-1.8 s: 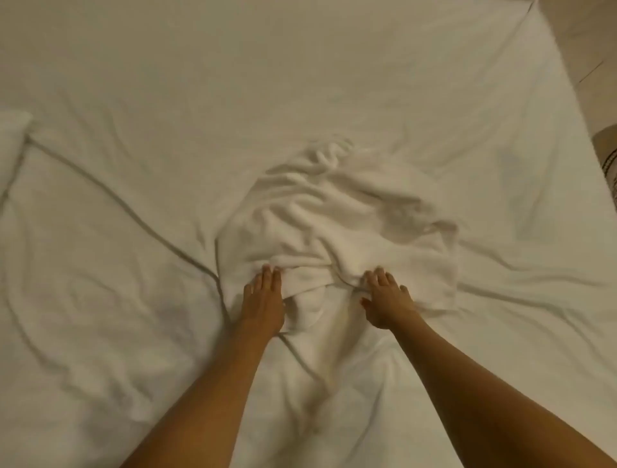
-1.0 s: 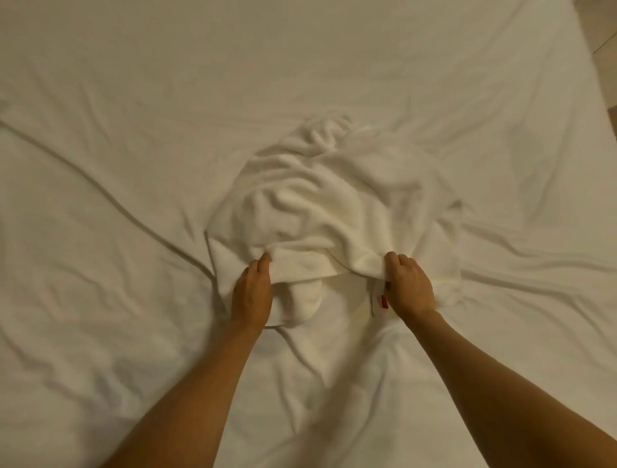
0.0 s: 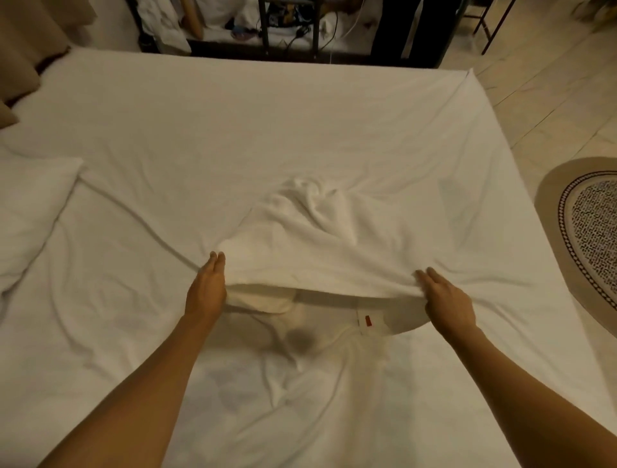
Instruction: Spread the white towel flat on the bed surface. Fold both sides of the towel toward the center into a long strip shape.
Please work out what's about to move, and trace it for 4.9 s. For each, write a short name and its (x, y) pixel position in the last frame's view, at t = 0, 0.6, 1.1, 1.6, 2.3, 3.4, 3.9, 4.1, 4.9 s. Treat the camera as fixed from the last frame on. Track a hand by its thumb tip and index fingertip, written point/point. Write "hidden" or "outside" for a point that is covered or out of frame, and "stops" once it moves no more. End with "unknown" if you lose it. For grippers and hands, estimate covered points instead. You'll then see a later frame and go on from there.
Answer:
white towel: (323, 251) (320, 233) (333, 21) (341, 118) (346, 213) (326, 291) (325, 298) (321, 286) (321, 286)
left hand: (208, 284)/(215, 251) (257, 239)/(239, 225) outside (224, 109)/(234, 53) (249, 264)/(264, 241) (198, 406)/(211, 385) (218, 416)/(238, 379) (268, 389)/(268, 357) (431, 293)/(431, 271)
right hand: (439, 297)/(422, 270) (389, 256)/(395, 245) outside (439, 133)/(432, 106) (385, 283)/(382, 251) (410, 423)/(399, 380) (378, 440)/(393, 402) (391, 417)/(406, 391) (460, 329)/(472, 319)

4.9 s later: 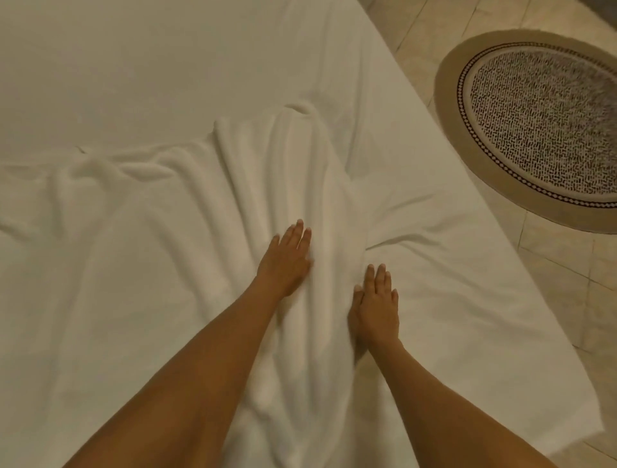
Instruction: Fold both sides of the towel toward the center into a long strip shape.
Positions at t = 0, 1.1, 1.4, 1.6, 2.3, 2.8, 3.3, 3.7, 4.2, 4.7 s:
white towel: (145, 290) (194, 231) (200, 227) (202, 226) (275, 234) (288, 250) (288, 250) (288, 250) (272, 233) (271, 229)
left hand: (312, 254)/(307, 224) (350, 227)/(360, 209) (356, 222)/(363, 220) (373, 229)/(361, 226) (420, 238)/(439, 214) (445, 276)/(437, 240) (367, 182)/(356, 161) (329, 130)/(324, 110) (321, 128)/(319, 114) (318, 106)/(315, 104)
right hand: (363, 285)/(375, 265) (374, 293)/(374, 290) (396, 313)/(400, 297) (386, 298)/(393, 296) (485, 320)/(494, 306) (459, 319)/(474, 299) (411, 236)/(425, 213) (371, 172)/(378, 157) (341, 153)/(345, 146) (355, 146)/(355, 139)

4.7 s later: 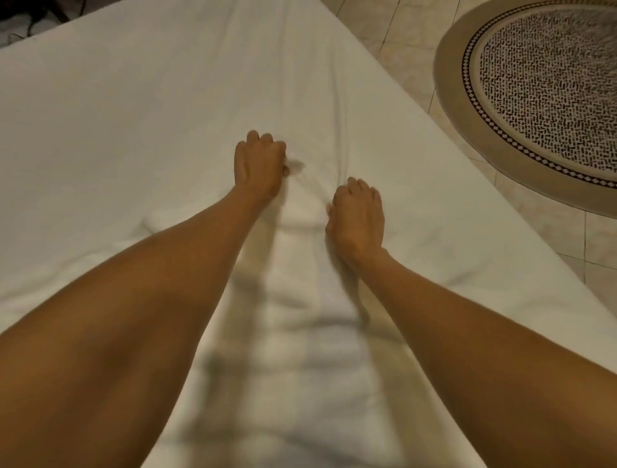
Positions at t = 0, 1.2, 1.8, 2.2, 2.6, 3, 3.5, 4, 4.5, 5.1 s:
white towel: (231, 367) (185, 437) (185, 437) (185, 437) (156, 447) outside outside outside outside outside
left hand: (280, 158)/(275, 156) (168, 310)/(152, 275) outside outside outside outside outside outside outside outside
right hand: (342, 205)/(341, 193) (289, 292)/(303, 258) outside outside outside outside outside outside outside outside

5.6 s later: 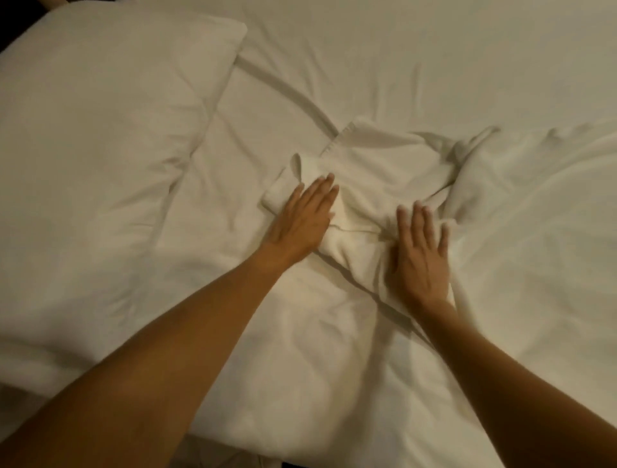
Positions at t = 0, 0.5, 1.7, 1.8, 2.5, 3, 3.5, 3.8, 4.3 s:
white towel: (501, 261) (501, 259) (439, 290) (439, 290) (439, 290) (452, 261) (433, 244) (384, 195) (348, 198)
left hand: (330, 215)/(329, 189) (300, 213)/(324, 188) (214, 370)/(210, 324) (219, 359)/(212, 323) (306, 183)/(300, 161) (337, 165)/(331, 146) (319, 161)/(316, 154) (269, 98)/(271, 103) (257, 110)/(244, 93)
right hand: (400, 246)/(408, 207) (407, 246)/(413, 207) (290, 403)/(299, 352) (291, 400)/(298, 350) (395, 166)/(402, 141) (372, 138)/(372, 134) (375, 107)/(370, 107) (335, 59)/(327, 56) (283, 91)/(286, 75)

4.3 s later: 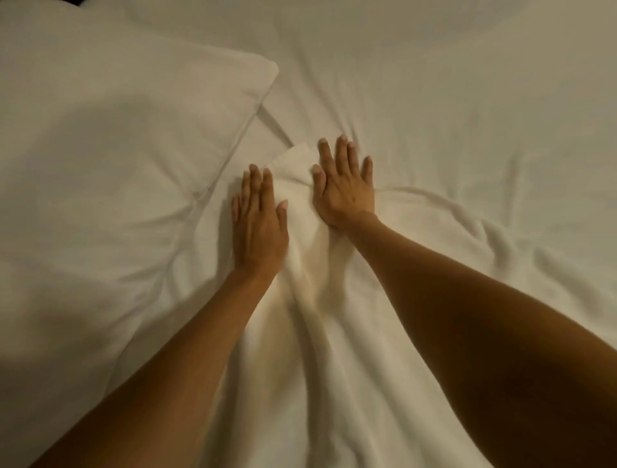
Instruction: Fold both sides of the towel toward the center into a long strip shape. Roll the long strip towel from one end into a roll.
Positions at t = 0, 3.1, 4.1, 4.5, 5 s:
white towel: (395, 376) (446, 404) outside outside outside
left hand: (278, 201)/(262, 171) (259, 198)/(292, 169) outside outside outside
right hand: (318, 169)/(326, 142) (230, 448)/(268, 397) outside outside outside

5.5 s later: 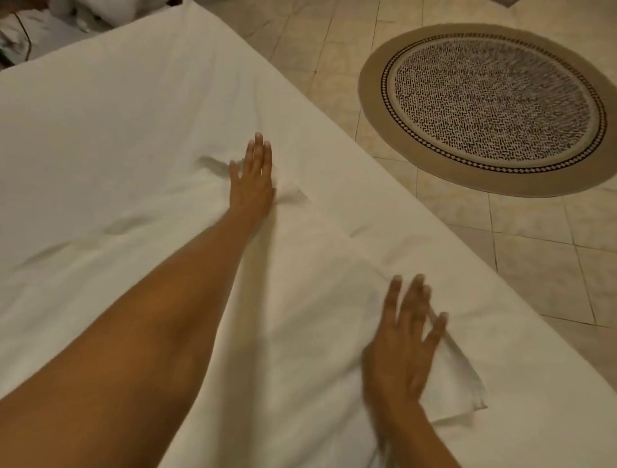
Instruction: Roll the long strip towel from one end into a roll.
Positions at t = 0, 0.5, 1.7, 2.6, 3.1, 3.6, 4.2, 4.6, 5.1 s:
white towel: (260, 338) (246, 335) (246, 335) (224, 366) (207, 366) (281, 314) (293, 299) stops
left hand: (270, 182)/(261, 142) (274, 200)/(261, 181) (12, 387)/(14, 346) outside outside (175, 151)/(196, 115) (283, 212)/(271, 186) (281, 234)/(268, 207) (359, 432)/(327, 379)
right hand: (395, 334)/(408, 284) (355, 328)/(375, 300) outside/(154, 435) outside outside (406, 340)/(417, 292) (351, 291)/(374, 265) (351, 292)/(372, 266) (406, 425)/(399, 365)

